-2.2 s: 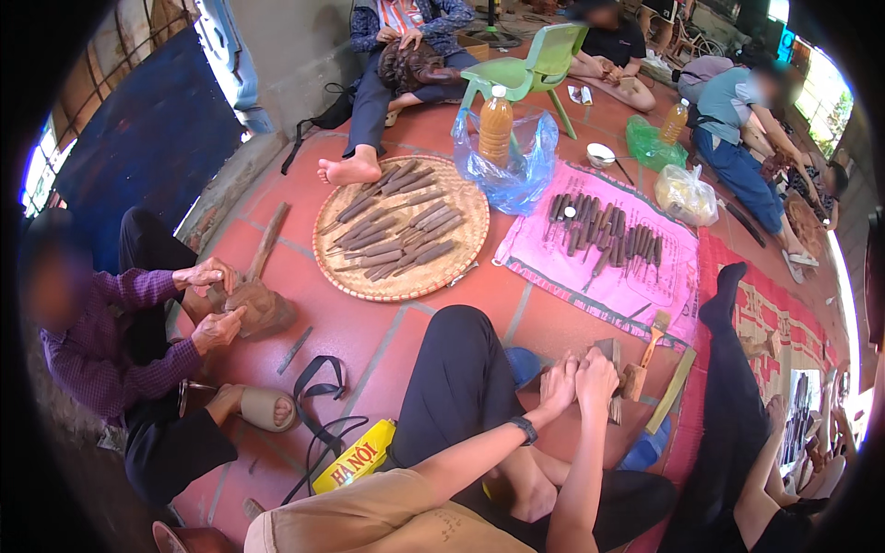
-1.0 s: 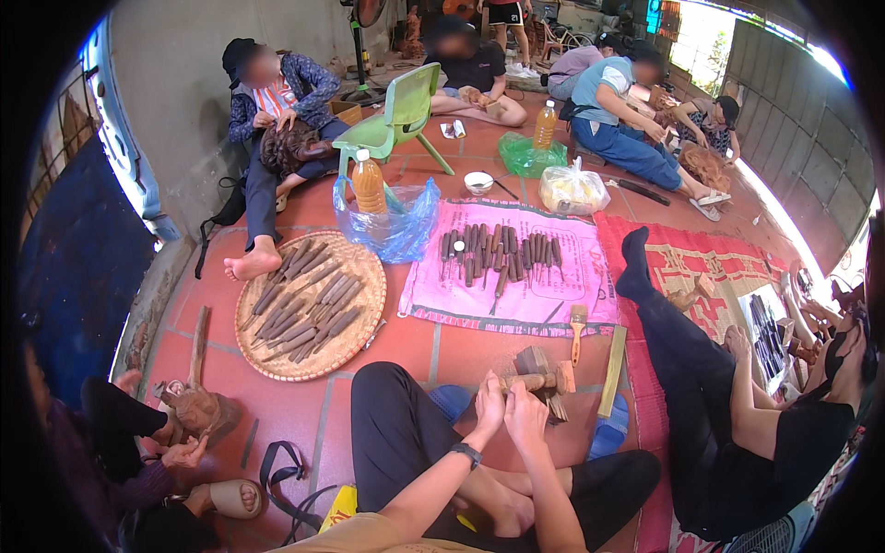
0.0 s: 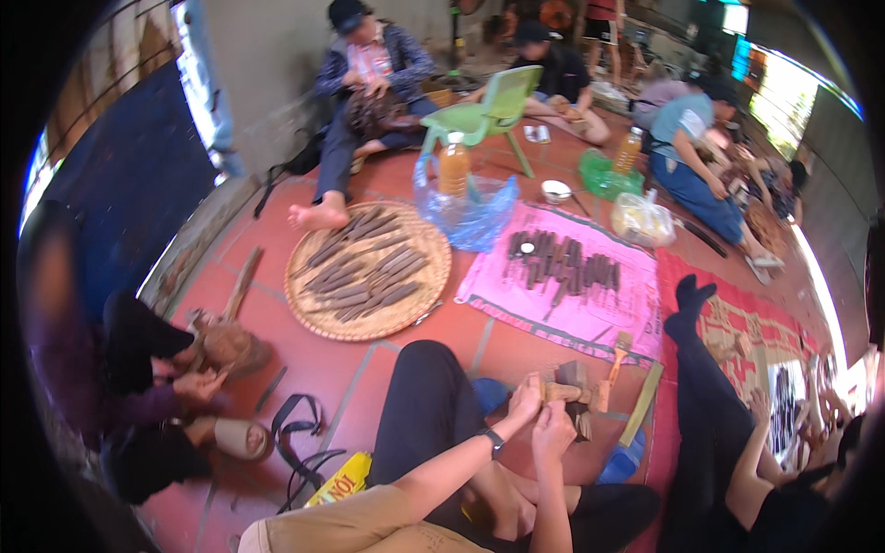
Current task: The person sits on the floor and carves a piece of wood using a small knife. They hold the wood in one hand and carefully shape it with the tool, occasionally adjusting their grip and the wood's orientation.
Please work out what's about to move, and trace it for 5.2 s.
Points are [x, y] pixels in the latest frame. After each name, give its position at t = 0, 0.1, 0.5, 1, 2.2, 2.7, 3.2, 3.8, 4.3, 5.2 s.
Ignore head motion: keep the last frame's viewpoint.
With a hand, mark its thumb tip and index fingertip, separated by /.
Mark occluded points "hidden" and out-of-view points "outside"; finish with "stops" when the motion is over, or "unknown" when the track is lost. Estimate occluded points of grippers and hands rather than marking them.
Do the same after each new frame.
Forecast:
right hand: [549, 407]/[551, 407] [551, 398]/[554, 400] [546, 407]/[549, 408] [546, 407]/[548, 408] [549, 393]/[553, 394] [550, 406]/[554, 409] [547, 406]/[550, 408] [543, 405]/[563, 385] [541, 391]/[544, 391] outside

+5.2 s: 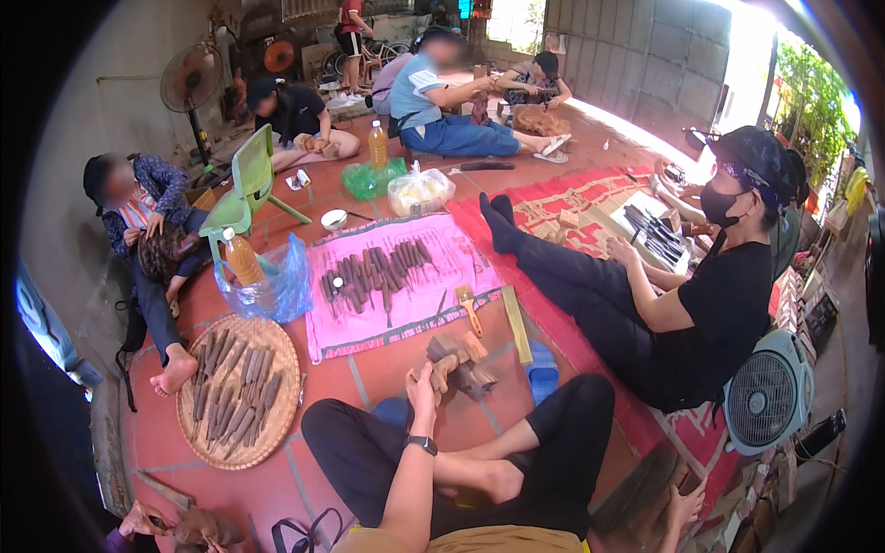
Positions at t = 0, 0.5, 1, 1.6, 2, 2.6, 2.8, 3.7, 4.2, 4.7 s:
carved wooden figurine: [441, 371] [446, 370] [446, 370] [430, 368] [427, 364] [435, 374] [436, 368] [430, 368] [454, 348] [451, 358]
phone in dark brown case: [687, 484] [678, 504] [678, 504] [678, 504] [679, 497] [686, 500] [686, 497] [748, 500] [792, 500] hidden
left hand: [429, 365]/[420, 367] [430, 364]/[421, 367] [430, 363]/[421, 366] [417, 353]/[421, 358] [414, 351]/[417, 355] [424, 361]/[426, 369] [418, 359]/[422, 363] [431, 350]/[436, 353] [451, 352]/[453, 353] [454, 353]/[454, 352]
right hand: [674, 494]/[708, 479] [630, 522]/[648, 511] [637, 513]/[650, 507] [657, 507]/[700, 502] [661, 499]/[700, 495] [675, 505]/[709, 498] [676, 497]/[708, 491] [728, 501]/[759, 511] unknown

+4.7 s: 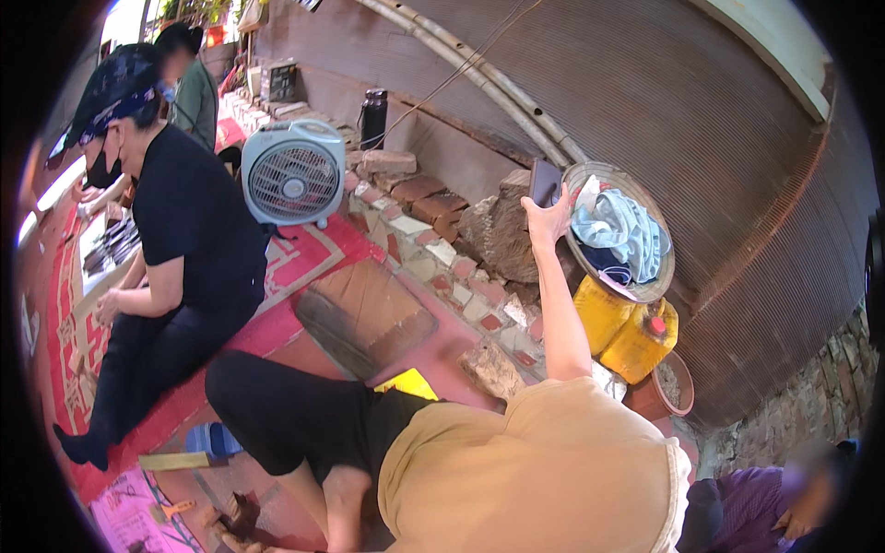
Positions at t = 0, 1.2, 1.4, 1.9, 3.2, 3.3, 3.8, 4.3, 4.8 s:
carved wooden figurine: [228, 536] [217, 532] [216, 531] [216, 530] outside outside outside [249, 548] [251, 547]
phone in dark brown case: [545, 182] [522, 172] [568, 165] [592, 234] stops
left hand: [222, 534]/[221, 533] [229, 544]/[226, 551] outside [227, 535]/[238, 529] outside outside outside outside outside
right hand: [525, 201]/[568, 183] [508, 196]/[545, 171] [551, 181]/[590, 167] [560, 174]/[582, 161] [285, 333]/[274, 314] [346, 291]/[347, 275] [426, 306]/[428, 311] [430, 288]/[431, 298] [436, 306]/[441, 314]

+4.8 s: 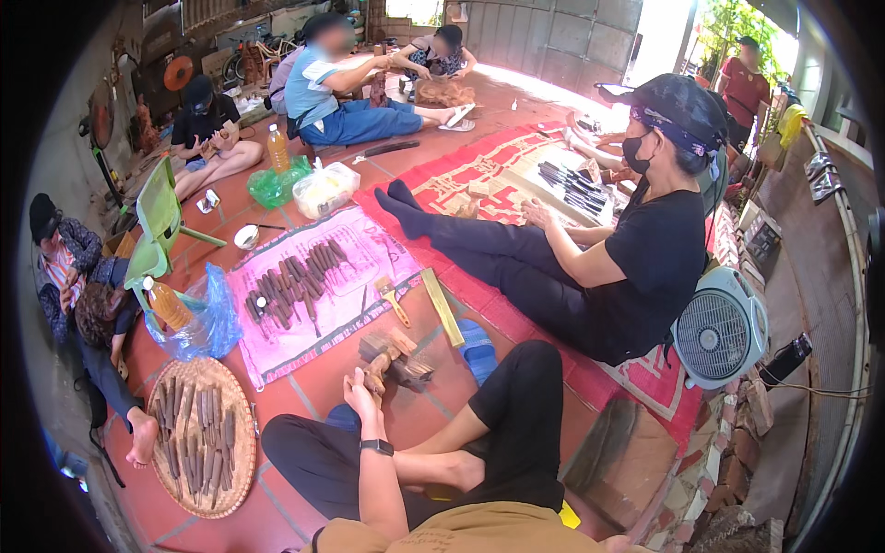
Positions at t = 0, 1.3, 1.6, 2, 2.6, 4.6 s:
carved wooden figurine: [375, 373] [378, 370] [380, 373] [375, 376] [391, 365] [377, 375]
left hand: [360, 368]/[357, 367] [351, 363]/[358, 365] [358, 366]/[364, 366] [351, 368]/[344, 369] [368, 355]/[346, 349] [591, 439]/[587, 440]
right hand: [638, 522]/[629, 528] [641, 527]/[631, 531] [649, 518]/[643, 527] [644, 517]/[641, 522] [643, 521]/[640, 523] [662, 439]/[694, 438]

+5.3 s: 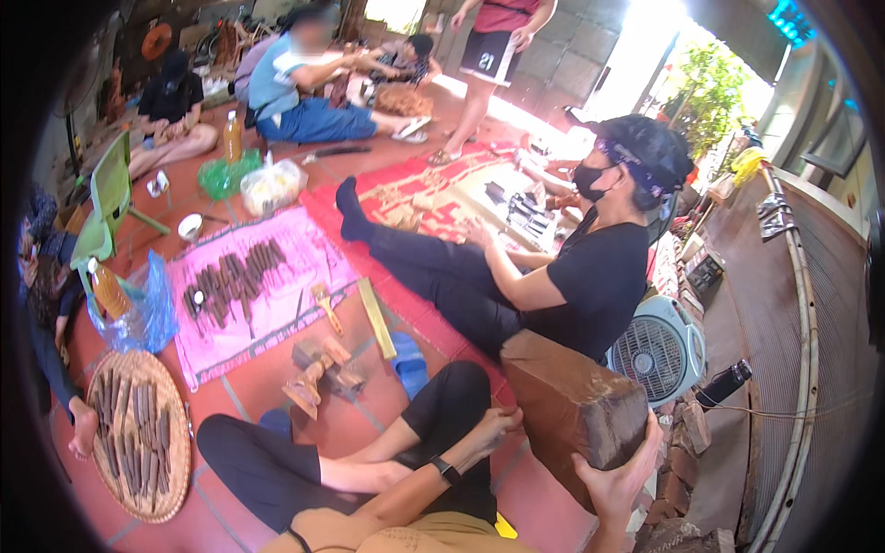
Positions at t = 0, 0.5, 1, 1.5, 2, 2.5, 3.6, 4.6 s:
large dark wooden block: [574, 408] [436, 275] [380, 198] [402, 114] [424, 105] hidden hidden hidden
left hand: [521, 413]/[523, 414] [385, 291]/[382, 299] [334, 219]/[341, 202] [332, 144]/[350, 144] [338, 106]/[361, 113] [271, 284]/[267, 277] [322, 410]/[287, 378] [284, 386]/[283, 379]
right hand: [580, 457]/[649, 410] [489, 360]/[578, 291] [441, 264]/[530, 170] [445, 164]/[531, 72] [450, 107]/[531, 52] [438, 135]/[451, 118] [306, 393]/[306, 377] [317, 399]/[321, 396]

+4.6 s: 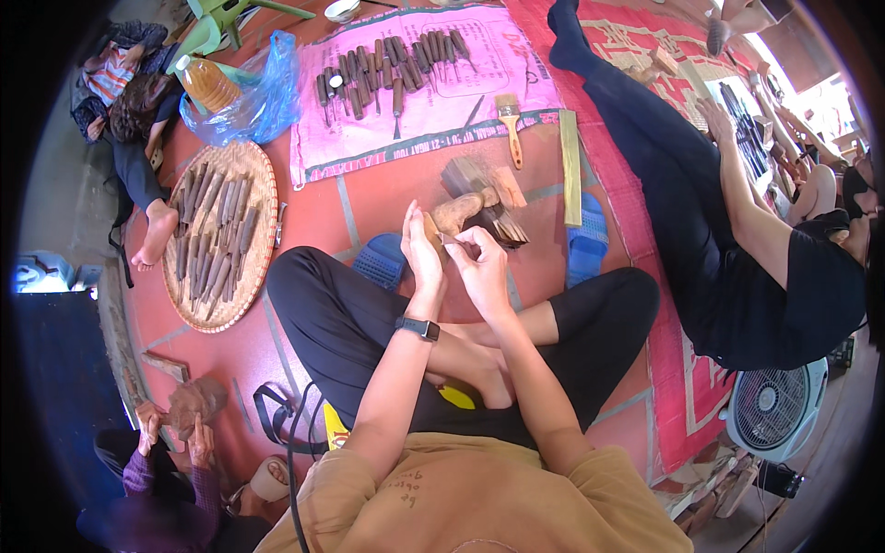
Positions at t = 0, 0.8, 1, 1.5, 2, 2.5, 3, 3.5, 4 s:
carved wooden figurine: [454, 216] [451, 213] [456, 206] [453, 211] [455, 217] [458, 224] [465, 222] [467, 241] [469, 243]
small carving blade: [449, 241] [450, 236] [437, 218] [438, 228] [452, 245] [466, 254] [475, 245] [491, 246] [479, 249]
left hand: [413, 213]/[416, 201] [420, 215]/[418, 204] [420, 216]/[420, 205] [418, 214]/[423, 206] [417, 211]/[428, 207] [413, 202]/[422, 199] [444, 249]/[427, 204] [426, 242]/[429, 224] [447, 254]/[431, 222]
right hand: [452, 244]/[458, 241] [450, 239]/[460, 241] [443, 220]/[452, 223] [446, 226]/[454, 230] [456, 248]/[464, 252] [468, 255]/[466, 249] [472, 249]/[471, 244] [485, 250]/[487, 245] [476, 252]/[476, 249]

